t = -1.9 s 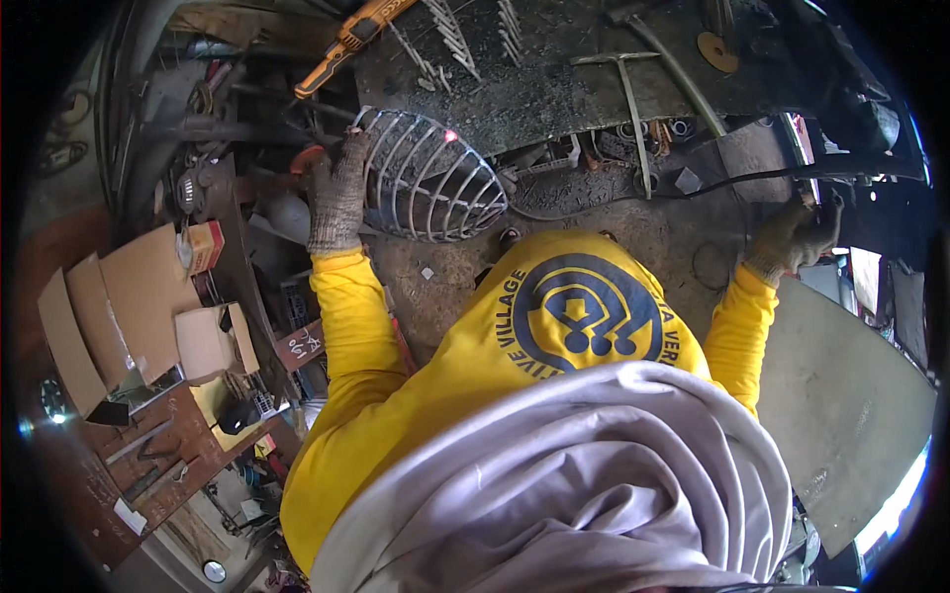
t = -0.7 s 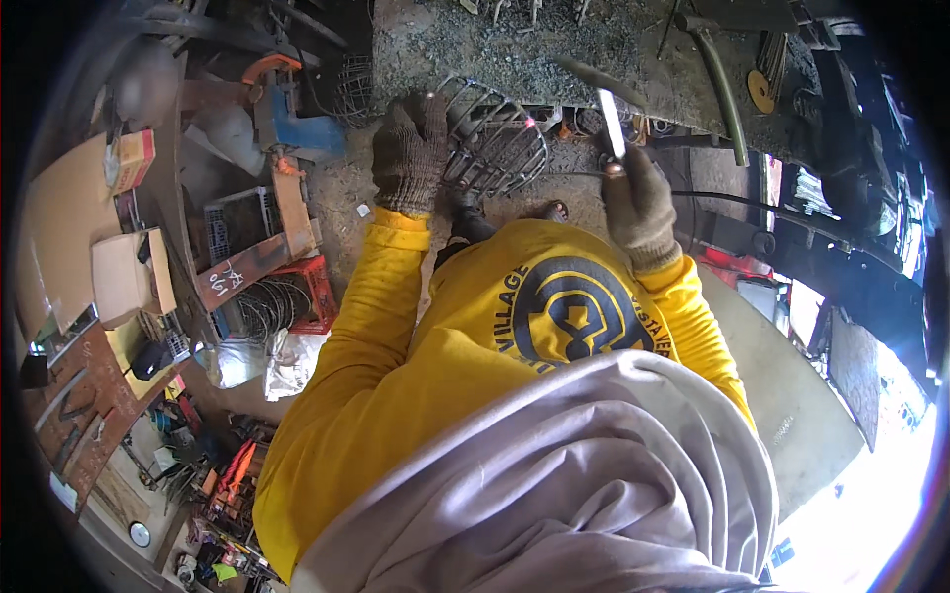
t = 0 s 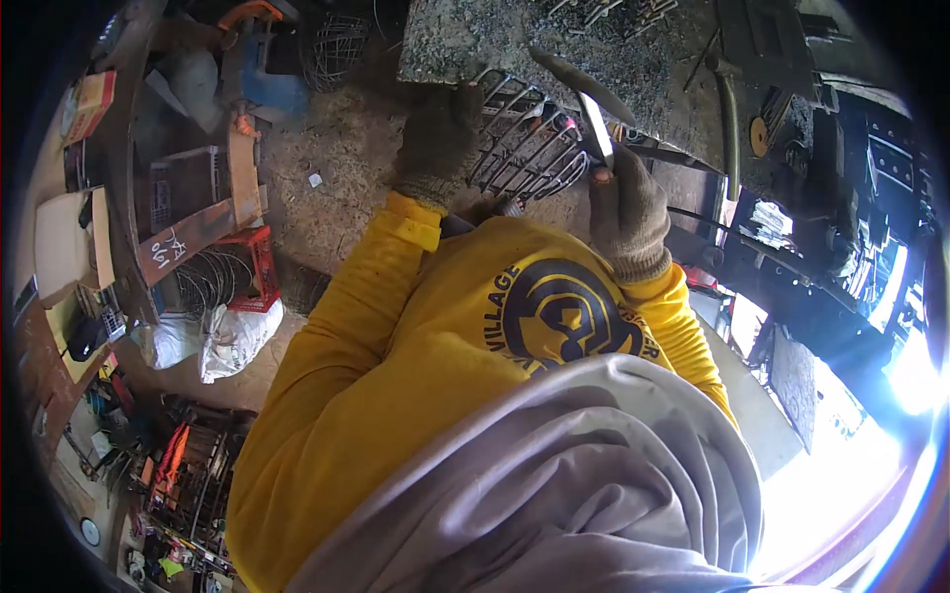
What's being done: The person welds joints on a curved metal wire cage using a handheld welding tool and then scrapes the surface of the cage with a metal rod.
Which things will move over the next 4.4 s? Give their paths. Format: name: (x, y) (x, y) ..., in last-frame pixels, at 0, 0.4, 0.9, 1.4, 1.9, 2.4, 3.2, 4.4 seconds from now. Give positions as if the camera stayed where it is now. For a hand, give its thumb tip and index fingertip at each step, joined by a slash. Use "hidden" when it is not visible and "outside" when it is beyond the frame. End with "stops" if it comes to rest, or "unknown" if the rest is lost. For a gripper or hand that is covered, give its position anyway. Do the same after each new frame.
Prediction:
T-shaped metal chipping hammer: (597, 129) (588, 137) (593, 133) (580, 129) (561, 115) (620, 151) (628, 164) (630, 167)
left hand: (476, 128)/(458, 86) (484, 130)/(465, 88) (487, 122)/(459, 98) (479, 114)/(463, 91) (488, 115)/(464, 85) (485, 114)/(460, 87) (469, 121)/(457, 93) (461, 82)/(441, 99)
right hand: (595, 167)/(596, 144) (587, 171)/(590, 156) (583, 172)/(589, 157) (581, 168)/(587, 147) (574, 157)/(579, 140) (600, 176)/(606, 169) (603, 183)/(611, 175) (601, 187)/(615, 169)

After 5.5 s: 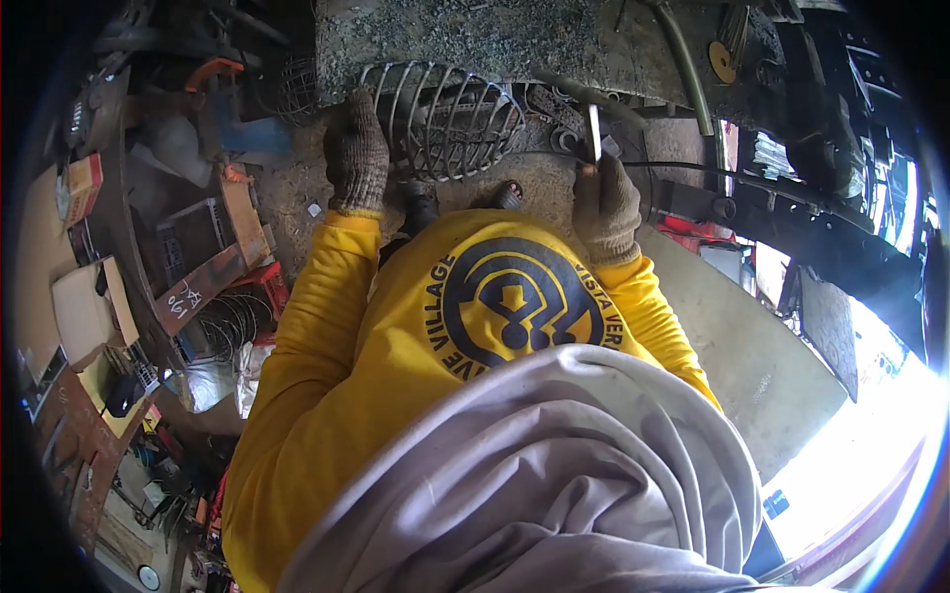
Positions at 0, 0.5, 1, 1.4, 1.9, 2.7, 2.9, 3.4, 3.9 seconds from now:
curved metal wire cage: (444, 120) (442, 120) (441, 120) (439, 119) (409, 117) (412, 121) (413, 119) (410, 119) (405, 117)
T-shaped metal chipping hammer: (594, 132) (549, 125) (552, 138) (554, 123) (570, 120) (555, 137) (541, 121) (538, 135) (572, 130)
left hand: (361, 92)/(357, 104) (358, 88)/(349, 101) (359, 85)/(349, 103) (355, 88)/(340, 101) (311, 99)/(315, 113) (316, 97)/(320, 110) (321, 97)/(319, 107) (312, 95)/(323, 111) (295, 104)/(311, 114)
right hand: (580, 165)/(582, 160) (556, 160)/(563, 142) (554, 162)/(558, 141) (556, 156)/(564, 136) (568, 156)/(571, 138) (546, 155)/(551, 125) (540, 156)/(545, 129) (545, 165)/(553, 153) (558, 160)/(566, 143)

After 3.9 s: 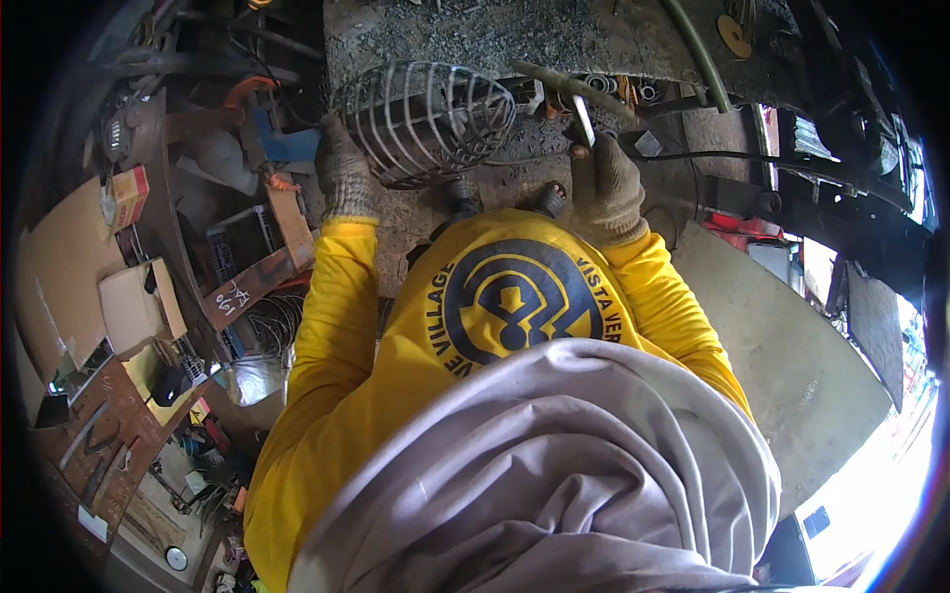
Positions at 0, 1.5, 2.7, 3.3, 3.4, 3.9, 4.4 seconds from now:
curved metal wire cage: (427, 122) (402, 125) (397, 119) (424, 126) (426, 126) (437, 120) (435, 122)
T-shaped metal chipping hammer: (583, 120) (581, 98) (587, 125) (549, 134) (545, 138) (532, 115) (523, 122)
left hand: (319, 116)/(338, 124) (296, 123)/(311, 122) (291, 74)/(289, 77) (360, 61)/(346, 80) (363, 61)/(348, 82) (374, 59)/(357, 80) (372, 59)/(356, 80)
right hand: (572, 151)/(580, 134) (576, 139)/(573, 130) (581, 159)/(581, 152) (551, 162)/(556, 125) (546, 161)/(551, 122) (546, 154)/(547, 119) (537, 154)/(542, 116)

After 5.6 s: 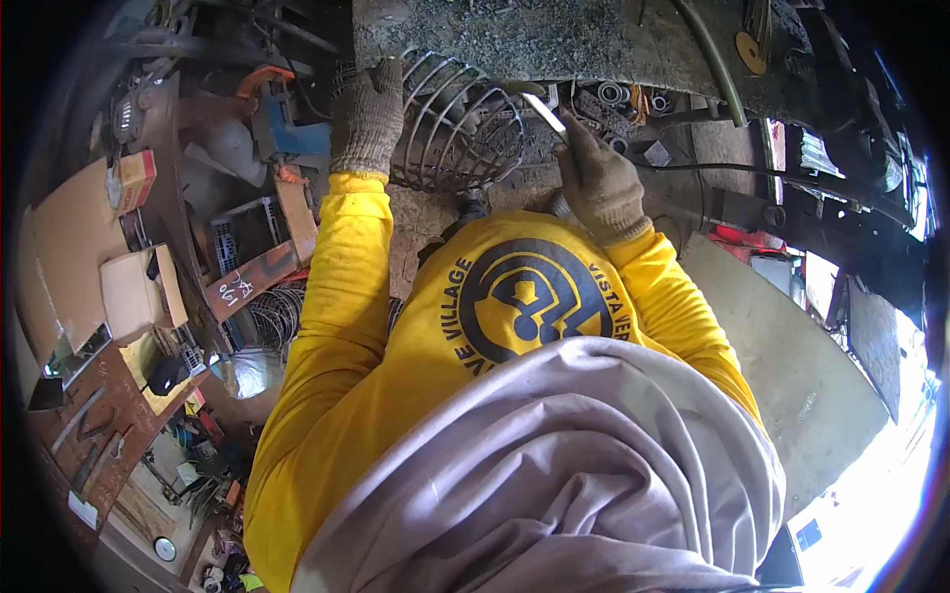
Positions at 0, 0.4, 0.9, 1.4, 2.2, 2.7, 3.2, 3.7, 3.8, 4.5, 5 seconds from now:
curved metal wire cage: (454, 120) (460, 122) (458, 120) (434, 131) (447, 119) (457, 119) (456, 118) (313, 46) (353, 15) (384, 45) (394, 64)
T-shaped metal chipping hammer: (543, 114) (560, 122) (563, 116) (629, 110) (574, 108) (566, 116) (593, 105) (627, 99) (619, 95) (530, 88) (587, 90)
left hand: (396, 58)/(378, 75) (405, 60)/(381, 79) (405, 59)/(382, 78) (325, 88)/(322, 73) (381, 69)/(365, 84) (388, 68)/(372, 80) (387, 65)/(374, 75) (162, 27)/(199, 28) (222, 16)/(245, 20) (283, 102)/(276, 92) (338, 101)/(345, 83)
right hand: (563, 149)/(568, 113) (569, 153)/(573, 114) (578, 148)/(582, 115) (617, 143)/(619, 132) (580, 156)/(582, 139) (569, 157)/(571, 130) (584, 145)/(588, 127) (613, 135)/(608, 138) (602, 130)/(597, 129) (541, 127)/(545, 110) (584, 133)/(582, 122)

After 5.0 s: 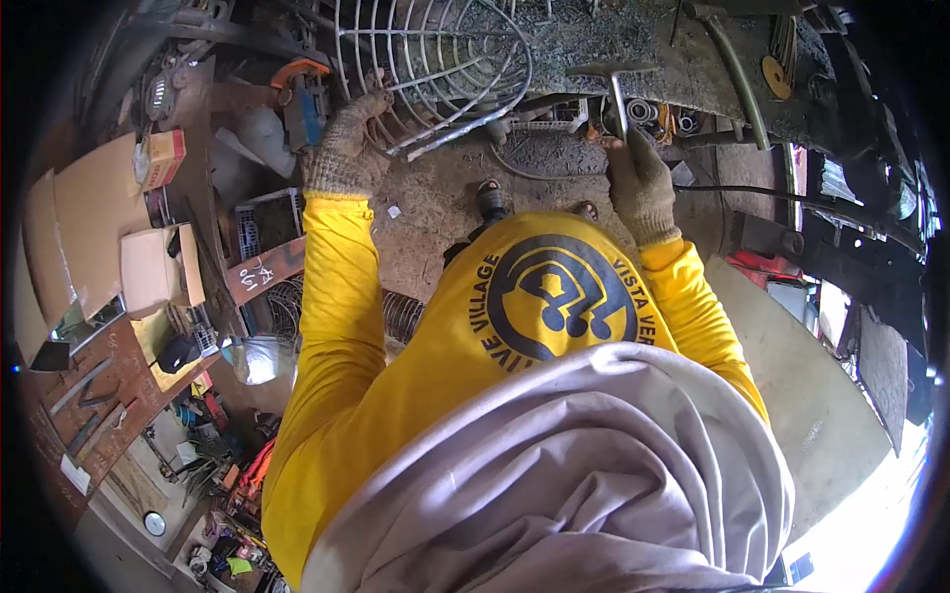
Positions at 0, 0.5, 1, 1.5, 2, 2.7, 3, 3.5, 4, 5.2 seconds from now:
curved metal wire cage: (433, 67) (442, 88) (494, 86) (505, 85) (510, 90) (509, 92) (505, 80) (512, 72) (516, 68) (521, 64)
T-shaped metal chipping hammer: (617, 105) (623, 146) (606, 145) (618, 133) (589, 125) (602, 129) (624, 134) (604, 119) (584, 106) (621, 94)
left hand: (378, 97)/(385, 80) (395, 89)/(373, 56) (452, 86)/(430, 42) (470, 95)/(454, 41) (471, 104)/(460, 52) (464, 108)/(453, 57) (473, 89)/(453, 40) (481, 80)/(464, 31) (483, 69)/(468, 20) (490, 50)/(476, 8)
right hand: (612, 147)/(611, 136) (620, 182)/(616, 172) (610, 185)/(606, 170) (601, 174)/(611, 144) (592, 169)/(600, 137) (604, 178)/(611, 151) (619, 178)/(624, 150) (598, 168)/(608, 131) (594, 146)/(604, 119) (605, 134)/(615, 108)

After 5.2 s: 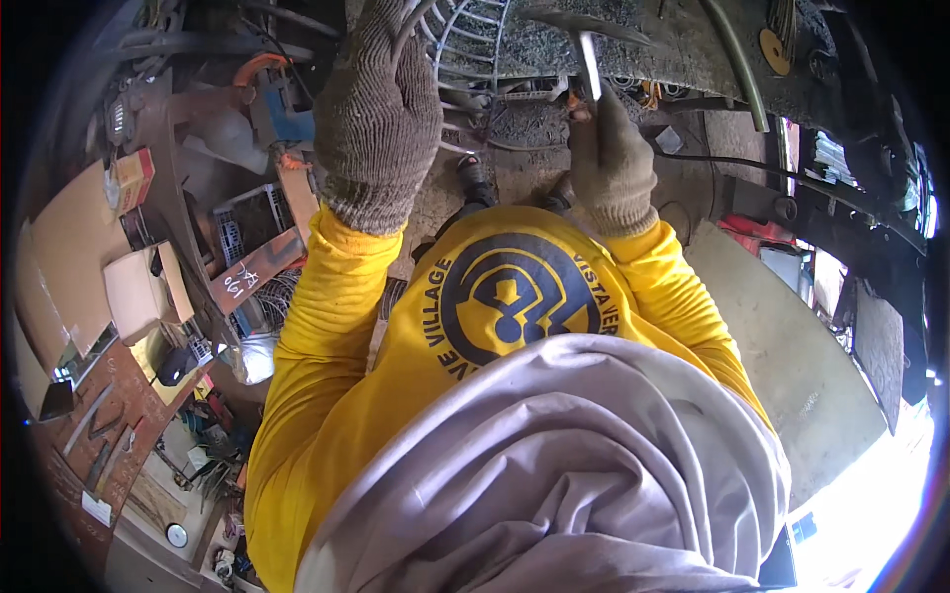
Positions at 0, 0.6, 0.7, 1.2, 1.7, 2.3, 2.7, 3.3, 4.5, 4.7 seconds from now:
curved metal wire cage: (460, 52) (466, 50) (467, 53) (454, 53) (459, 58) (455, 61) (468, 56) (467, 59) (414, 31) (435, 21)
T-shaped metal chipping hammer: (589, 68) (582, 81) (553, 82) (585, 66) (539, 93) (547, 67) (555, 64) (573, 58) (613, 89) (616, 85)
left hand: (422, 40)/outside (426, 38)/outside (428, 37)/outside (418, 37)/outside (418, 37)/outside (420, 36)/outside (427, 34)/outside (437, 35)/outside (366, 73)/(301, 16) (394, 125)/(392, 45)
right hand: (572, 115)/(583, 85) (565, 123)/(579, 83) (562, 123)/(573, 82) (576, 113)/(582, 84) (552, 142)/(561, 107) (557, 115)/(564, 80) (565, 111)/(573, 75) (567, 104)/(584, 66) (604, 133)/(613, 111) (611, 127)/(615, 108)

